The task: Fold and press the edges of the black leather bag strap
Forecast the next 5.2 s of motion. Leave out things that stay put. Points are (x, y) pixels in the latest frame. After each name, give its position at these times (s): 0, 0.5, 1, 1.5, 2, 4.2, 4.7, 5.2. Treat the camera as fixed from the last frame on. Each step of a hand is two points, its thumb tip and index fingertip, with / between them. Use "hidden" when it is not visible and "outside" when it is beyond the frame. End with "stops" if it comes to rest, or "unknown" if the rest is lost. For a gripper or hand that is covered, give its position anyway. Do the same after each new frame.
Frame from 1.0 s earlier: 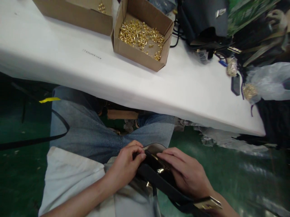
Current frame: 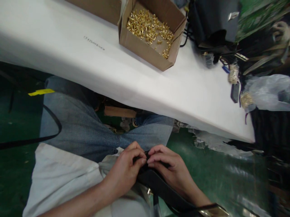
black leather handbag with gold clasp: (164, 188) (163, 191) (162, 195) (165, 192) (160, 192) hidden hidden (153, 190)
left hand: (145, 158)/(146, 166) (144, 162)/(146, 170) (142, 173)/(151, 164) (133, 161)/(150, 160) (135, 157)/(141, 159) unknown
right hand: (150, 162)/(148, 165) (150, 163)/(143, 158) (153, 170)/(147, 175) (154, 185)/(152, 192) (148, 185)/(156, 184) unknown

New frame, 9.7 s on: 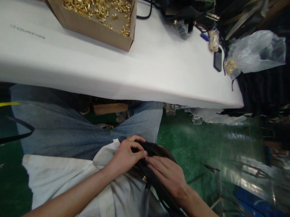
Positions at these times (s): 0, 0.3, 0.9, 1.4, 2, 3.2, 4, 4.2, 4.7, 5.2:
black leather handbag with gold clasp: (159, 184) (159, 182) (160, 181) (160, 182) (162, 182) (156, 177) (157, 175) (156, 175) (156, 177) (154, 181)
left hand: (147, 153)/(147, 157) (146, 152)/(146, 156) (147, 152)/(146, 155) (149, 149)/(148, 154) (150, 154)/(149, 151) (148, 161)/(148, 151) (149, 156)/(151, 151) (149, 151)/(151, 153) (148, 156)/(147, 155) (146, 158)/(145, 158)
right hand: (154, 174)/(146, 168) (154, 171)/(146, 163) (155, 160)/(148, 159) (156, 155)/(150, 154) (160, 152)/(153, 153) (159, 159)/(151, 160) (162, 157)/(156, 160) (160, 156)/(155, 158) (155, 158)/(153, 158) (158, 163)/(150, 163)

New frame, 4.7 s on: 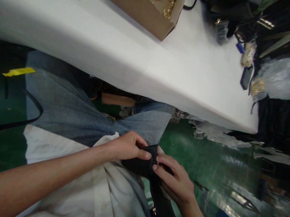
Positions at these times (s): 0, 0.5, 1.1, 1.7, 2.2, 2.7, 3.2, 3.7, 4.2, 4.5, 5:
black leather handbag with gold clasp: (155, 184) (153, 188) (149, 185) (150, 195) (151, 197) (156, 200) (152, 198) (154, 194) (152, 191) (153, 189) (154, 187)
left hand: (151, 159)/(149, 158) (149, 161)/(146, 160) (146, 153)/(138, 150) (141, 144)/(136, 147) (139, 145)/(130, 149) (146, 157)/(136, 155) (143, 156)/(128, 158) (146, 151)/(127, 158) (138, 149)/(131, 158) (140, 149)/(135, 157) (140, 151)/(141, 154)
right hand: (158, 163)/(156, 163) (159, 169)/(151, 167) (154, 158)/(149, 157) (145, 162)/(141, 165) (147, 168)/(136, 164) (146, 159)/(137, 155) (139, 150)/(134, 153) (141, 148)/(134, 147) (138, 147)/(136, 147) (142, 149)/(138, 151) (148, 153)/(142, 155)

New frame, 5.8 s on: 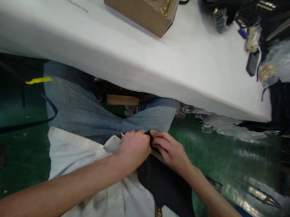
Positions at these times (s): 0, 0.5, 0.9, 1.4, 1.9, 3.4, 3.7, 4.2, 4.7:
black leather handbag with gold clasp: (165, 178) (168, 176) (166, 177) (169, 178) (171, 175) (163, 178) (161, 172) (158, 169) (158, 160)
left hand: (145, 143)/(146, 146) (144, 142)/(148, 146) (145, 140)/(147, 143) (144, 138)/(143, 142) (146, 136)/(145, 140) (144, 144)/(152, 135) (137, 137)/(137, 136) (131, 137)/(135, 142) (137, 141)/(134, 143)
right hand: (156, 144)/(152, 146) (156, 142)/(152, 145) (157, 144)/(151, 147) (156, 144)/(152, 148) (157, 142)/(152, 145) (150, 139)/(147, 139) (148, 137)/(143, 138) (143, 138)/(138, 139) (144, 136)/(139, 140)

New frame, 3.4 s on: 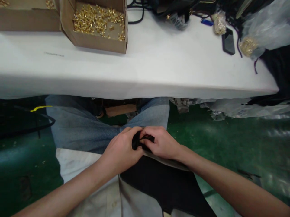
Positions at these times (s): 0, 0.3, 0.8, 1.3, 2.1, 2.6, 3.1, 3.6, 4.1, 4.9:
black leather handbag with gold clasp: (161, 175) (160, 170) (157, 167) (155, 158) (158, 165) (158, 169) (159, 172) (159, 173) (159, 175) (158, 177)
left hand: (138, 145)/(144, 136) (132, 140)/(133, 140) (128, 142)/(132, 146) (132, 145)/(130, 147) (136, 147)/(137, 150) (136, 148)/(134, 149) (137, 149)/(133, 149) (136, 150)/(136, 149) (136, 151)/(136, 150) (138, 151)/(135, 153)
right hand: (144, 139)/(140, 141) (143, 139)/(137, 140) (139, 140)/(134, 142) (139, 139)/(135, 143) (143, 142)/(139, 147) (143, 143)/(139, 145) (142, 144)/(139, 145) (142, 144)/(138, 146) (141, 143)/(138, 146) (143, 144)/(139, 148)

